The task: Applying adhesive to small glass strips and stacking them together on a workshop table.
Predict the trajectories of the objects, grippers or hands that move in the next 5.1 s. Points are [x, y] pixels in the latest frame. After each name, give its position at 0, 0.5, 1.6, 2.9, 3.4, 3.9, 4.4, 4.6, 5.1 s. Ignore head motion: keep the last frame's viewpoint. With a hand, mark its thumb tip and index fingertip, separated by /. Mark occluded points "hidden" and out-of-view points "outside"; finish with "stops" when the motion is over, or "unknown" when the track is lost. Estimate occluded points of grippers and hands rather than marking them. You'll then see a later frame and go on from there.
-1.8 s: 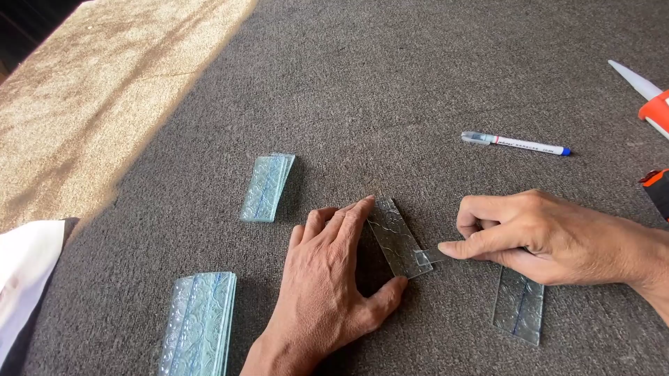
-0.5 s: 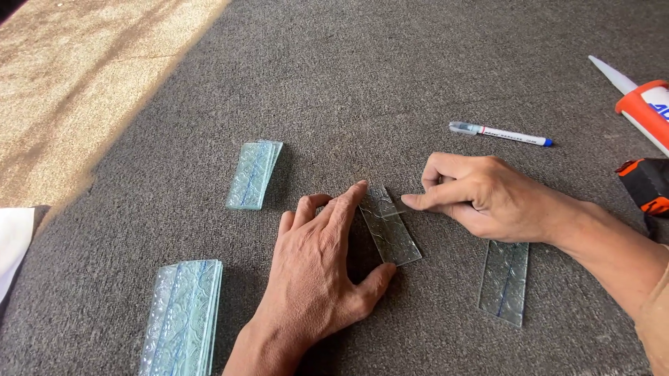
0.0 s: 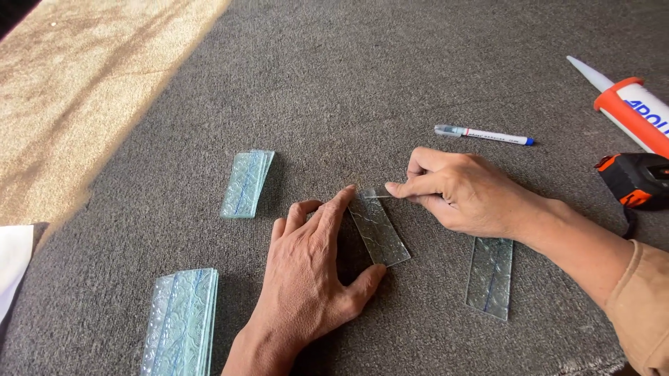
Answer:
patterned glass rectangle with blue line: [490, 276] [490, 276] [490, 276] [473, 266] [431, 270] stops
narrow clear glass strip: [382, 191] [396, 243] [394, 169] [492, 147] stops
left hand: [383, 272]/[352, 190] [382, 273]/[351, 191] [382, 277]/[350, 193] [405, 332]/[392, 215] [411, 329]/[398, 208] [405, 334]/[400, 208] [413, 332]/[395, 199] stops
right hand: [409, 201]/[389, 196] [432, 241]/[398, 240] [418, 184]/[400, 166] [479, 315]/[474, 221] [443, 324]/[441, 236] [445, 327]/[437, 233] [445, 326]/[435, 231] [446, 327]/[436, 231] [442, 332]/[418, 224]

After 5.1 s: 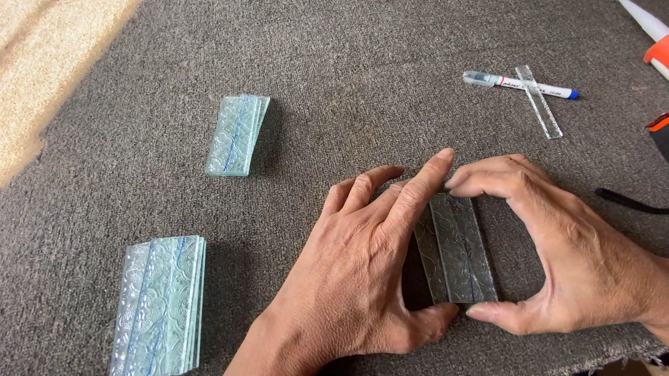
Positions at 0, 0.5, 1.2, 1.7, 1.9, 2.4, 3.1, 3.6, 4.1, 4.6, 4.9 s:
left hand: [451, 315]/[444, 152] [449, 309]/[445, 153] [450, 310]/[441, 151] [452, 314]/[445, 157] [450, 314]/[448, 159] [447, 311]/[449, 161] [437, 316]/[445, 157] [449, 311]/[444, 156] [447, 313]/[442, 160] [445, 317]/[445, 186] [449, 319]/[449, 191]
right hand: [472, 314]/[458, 192] [474, 304]/[451, 192] [477, 307]/[450, 191] [475, 306]/[446, 194] [474, 305]/[447, 194] [479, 305]/[449, 195] [477, 309]/[456, 179] [475, 307]/[452, 181] [477, 308]/[447, 186] [480, 306]/[457, 177] [469, 310]/[448, 179]

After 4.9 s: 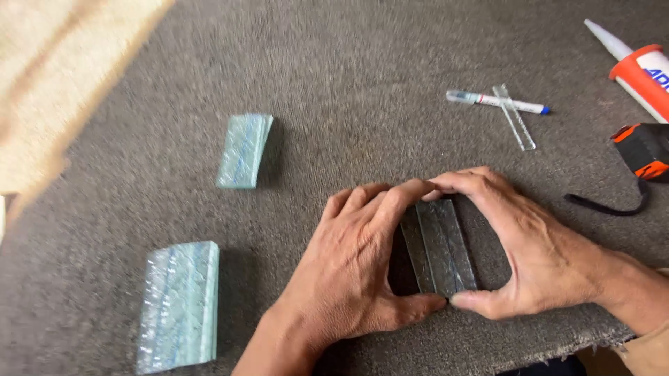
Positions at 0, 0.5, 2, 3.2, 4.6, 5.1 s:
patterned glass rectangle: [426, 249] [432, 251] [433, 256] [175, 294] [167, 304] [167, 304]
patterned glass rectangle with blue line: [446, 247] [455, 251] [456, 255] [197, 284] [184, 302] [184, 302]
left hand: [436, 309]/[432, 195] [422, 311]/[423, 176] [445, 317]/[409, 199] outside/[53, 280] outside/[44, 262] outside/[34, 223]
right hand: [457, 304]/[434, 185] [503, 241]/[457, 162] [449, 301]/[423, 174] [232, 333]/[137, 187] [200, 264]/[166, 142] [278, 141]/[266, 77]

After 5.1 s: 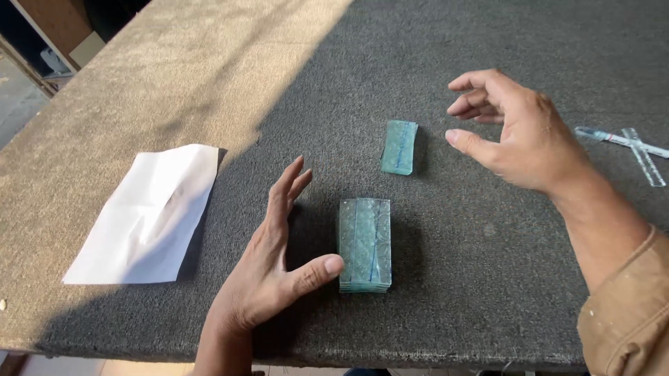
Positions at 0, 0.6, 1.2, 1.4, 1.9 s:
patterned glass rectangle: [398, 147] [398, 147] [401, 139] [398, 142] [436, 120]
left hand: [340, 262]/[300, 162] [316, 215]/[273, 152] [302, 209]/[266, 151] [304, 209]/[263, 149] [299, 201]/[260, 149]
right hand: [449, 138]/[452, 91] [400, 178]/[405, 106] [397, 178]/[398, 100] [398, 177]/[395, 101] [413, 167]/[440, 66]

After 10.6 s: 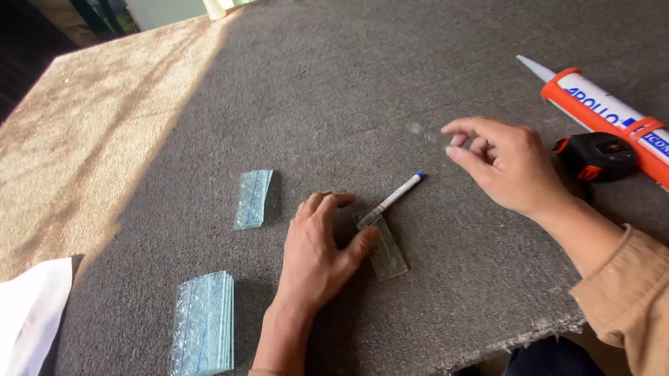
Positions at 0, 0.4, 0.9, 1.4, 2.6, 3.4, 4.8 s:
narrow clear glass strip: [431, 136] [460, 113] [413, 177] [395, 254] [384, 227] [380, 210] [409, 262]
white marker with blue end: [392, 200] [397, 178] [395, 152] stops
left hand: [373, 232]/[353, 202] [364, 193]/[355, 191] [357, 217]/[344, 169] [378, 284]/[350, 214] [380, 285]/[353, 214] [381, 283]/[356, 212] [384, 279]/[357, 209]
right hand: [451, 151]/[444, 132] [470, 134]/[468, 109] [429, 190]/[408, 171] [434, 252]/[406, 252] [426, 219]/[393, 226] [418, 210]/[387, 208] [460, 246]/[425, 258]

